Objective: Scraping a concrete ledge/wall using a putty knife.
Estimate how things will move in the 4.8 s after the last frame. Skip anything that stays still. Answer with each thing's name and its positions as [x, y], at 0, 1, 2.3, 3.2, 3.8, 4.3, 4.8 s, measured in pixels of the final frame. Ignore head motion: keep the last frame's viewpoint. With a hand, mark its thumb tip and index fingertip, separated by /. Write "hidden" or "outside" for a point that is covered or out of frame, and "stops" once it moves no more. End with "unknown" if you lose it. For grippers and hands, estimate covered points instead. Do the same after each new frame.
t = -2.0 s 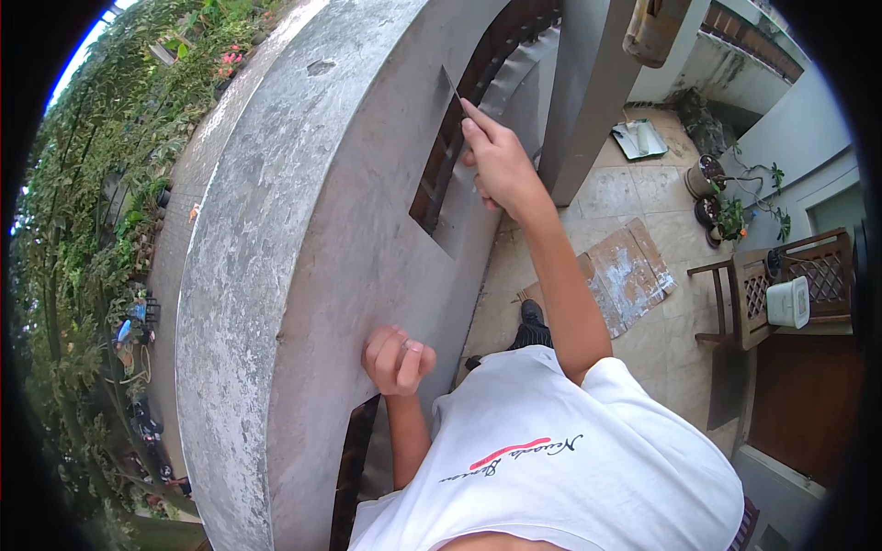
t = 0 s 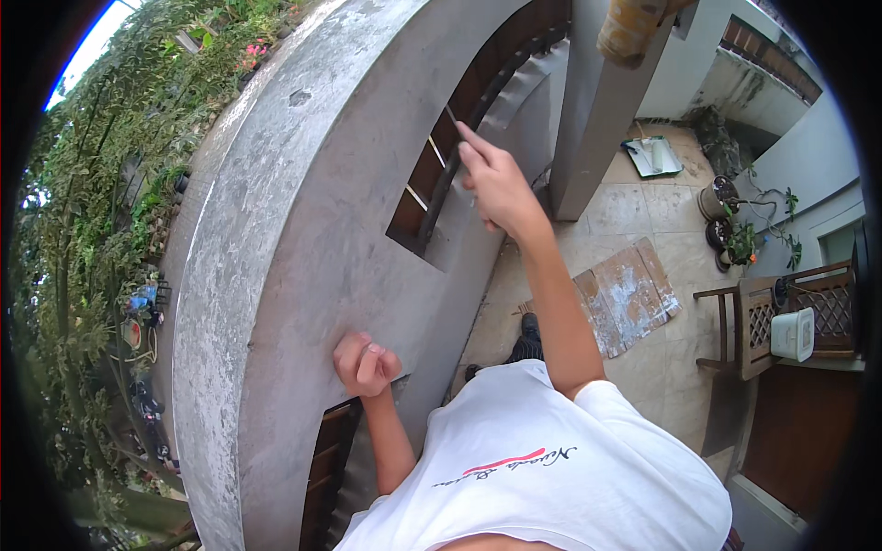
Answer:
metal putty knife with dark handle: [459, 127] [460, 110] [453, 58] [450, 59] [447, 73] [453, 67] [464, 90]
right hand: [459, 141]/[458, 124] [462, 130]/[464, 114] [449, 88]/[453, 76] [450, 94]/[457, 75] [451, 99]/[454, 84] [453, 86]/[455, 74] [465, 111]/[467, 86]

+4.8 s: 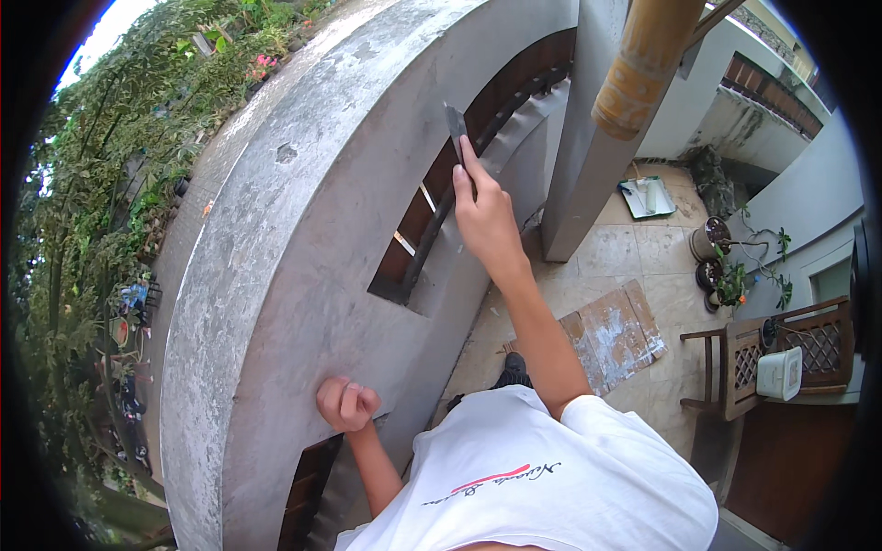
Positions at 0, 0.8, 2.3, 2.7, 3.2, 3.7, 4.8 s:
metal putty knife with dark handle: [462, 143] [463, 112] [416, 120] [409, 111] [464, 153] [461, 142] [458, 81]
left hand: [350, 387]/[350, 386] [338, 381]/[337, 383] [331, 371]/[320, 354] [333, 364]/[321, 345] [295, 380]/[268, 373] [292, 384]/[261, 380] [294, 392]/[258, 385]
right hand: [460, 167]/[466, 138] [468, 132]/[464, 107] [416, 149]/[418, 122] [417, 137]/[416, 112] [466, 167]/[466, 146] [455, 153]/[454, 130] [461, 101]/[463, 77]

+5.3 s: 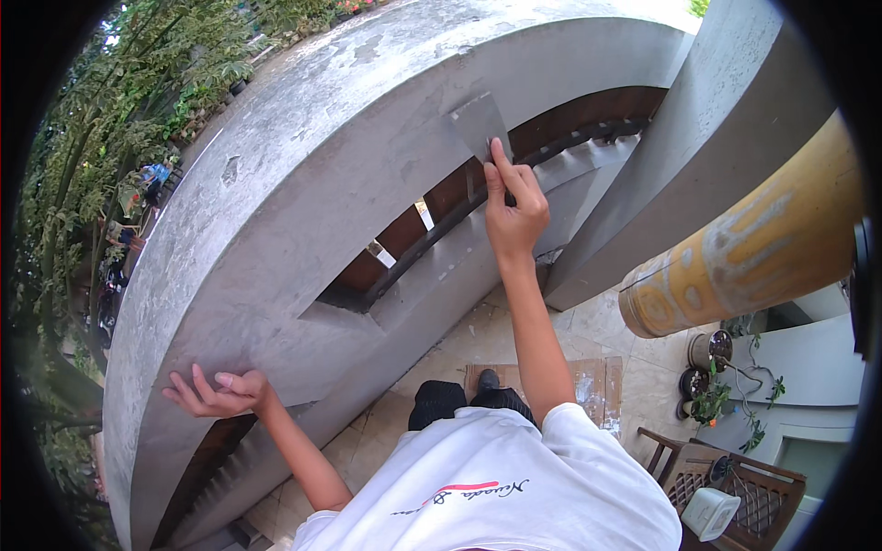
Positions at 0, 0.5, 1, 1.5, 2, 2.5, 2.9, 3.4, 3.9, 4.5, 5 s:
metal putty knife with dark handle: [492, 145] [469, 114] [472, 107] [474, 176] [454, 131] [450, 94] [448, 130] [456, 131] [455, 132] [462, 147] [475, 139]
right hand: [482, 160]/[492, 134] [464, 139]/[473, 112] [469, 140]/[477, 112] [465, 181]/[469, 152] [450, 159]/[456, 128] [441, 125]/[448, 93] [438, 153]/[448, 124] [445, 152]/[456, 124] [442, 150]/[454, 123] [454, 171]/[463, 140] [467, 160]/[480, 132]

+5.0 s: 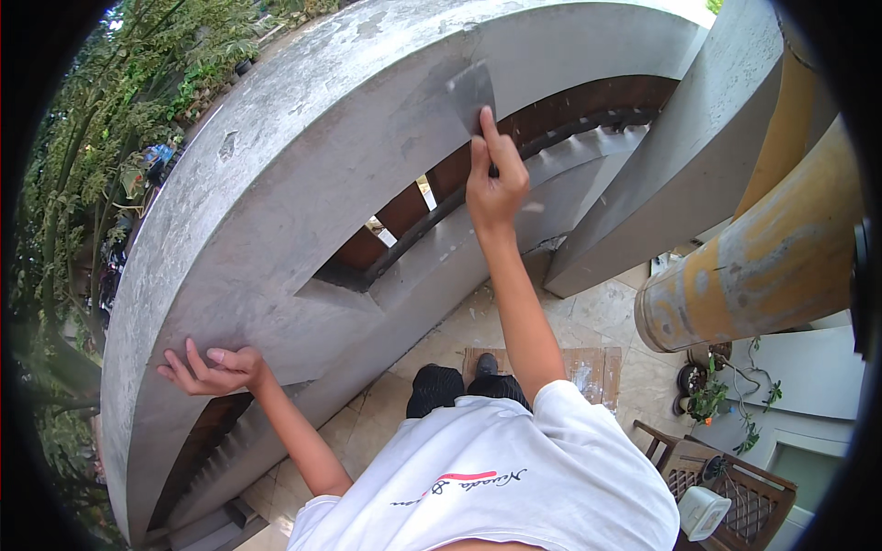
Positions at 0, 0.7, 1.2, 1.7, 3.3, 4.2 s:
metal putty knife with dark handle: [482, 118] [467, 142] [482, 113] [486, 129] [517, 84] [506, 78]
right hand: [474, 140]/[487, 112] [465, 155]/[472, 127] [471, 131]/[481, 105] [480, 142]/[489, 116] [511, 102]/[521, 77] [499, 94]/[509, 70]

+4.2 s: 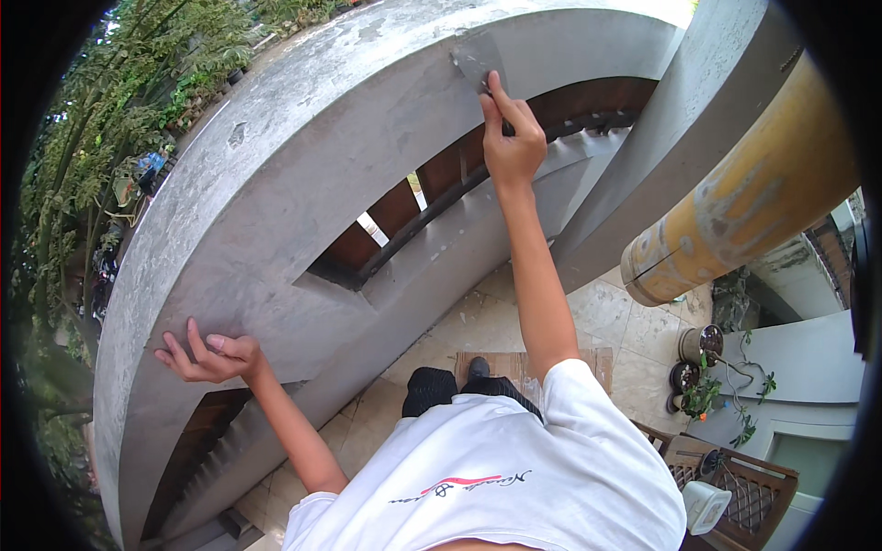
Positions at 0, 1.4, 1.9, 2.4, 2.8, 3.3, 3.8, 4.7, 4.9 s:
metal putty knife with dark handle: [489, 83] hidden [493, 82] [482, 127] [459, 140] [450, 120] [452, 104] [446, 154] [426, 109]
left hand: [208, 340]/[186, 316] [195, 350]/[170, 330] [204, 354]/[181, 334] [209, 346]/[189, 323] unknown

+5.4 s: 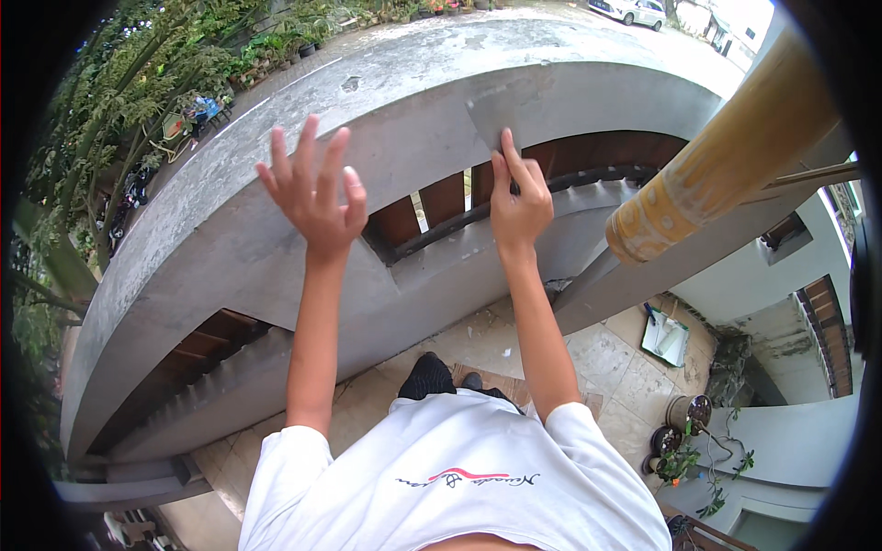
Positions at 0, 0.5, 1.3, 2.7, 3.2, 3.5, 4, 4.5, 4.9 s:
metal putty knife with dark handle: [502, 136] [509, 167] [532, 125] [557, 161] [555, 167] [561, 146] [548, 173] [554, 174] [570, 140]
left hand: [350, 174]/[353, 130] [310, 182]/[308, 143] [306, 185]/[302, 148] [303, 191]/[293, 156] [303, 193]/[294, 157] [307, 193]/[297, 156] [300, 200]/[287, 161] [294, 205]/[278, 167] [304, 205]/[285, 167]
right hand: [491, 152]/[502, 127] [498, 173]/[509, 154] [524, 135]/[536, 116] [551, 168]/[561, 150] [546, 176]/[556, 158] [554, 161]/[564, 145] [542, 185]/[551, 169] [549, 187]/[560, 171] [559, 158]/[571, 141]

